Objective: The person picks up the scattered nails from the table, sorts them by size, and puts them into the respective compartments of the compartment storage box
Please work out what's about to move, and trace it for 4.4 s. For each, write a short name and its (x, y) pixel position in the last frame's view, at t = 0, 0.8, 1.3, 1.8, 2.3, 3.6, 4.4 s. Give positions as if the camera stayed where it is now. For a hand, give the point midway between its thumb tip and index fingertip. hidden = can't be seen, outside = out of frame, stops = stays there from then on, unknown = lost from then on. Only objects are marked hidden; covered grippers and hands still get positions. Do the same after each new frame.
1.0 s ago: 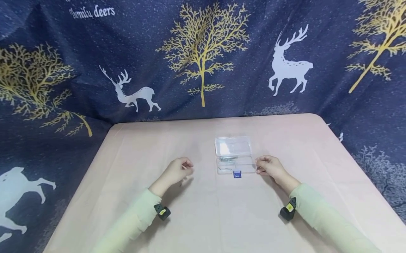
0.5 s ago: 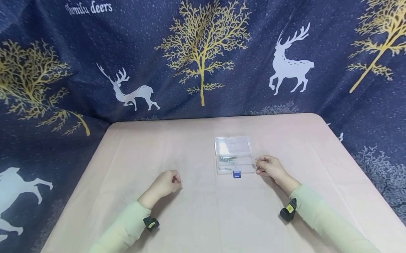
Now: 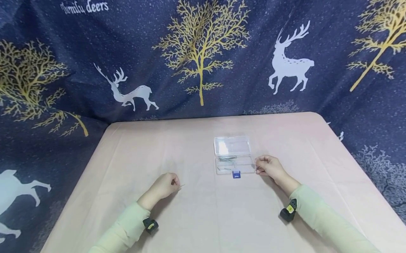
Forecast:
small silver nail: (181, 186) (181, 188) (187, 182) (197, 171) (207, 161) (229, 159) hidden
left hand: (177, 189) (178, 188) (185, 183) (196, 173) (205, 162) (227, 160) (213, 155)

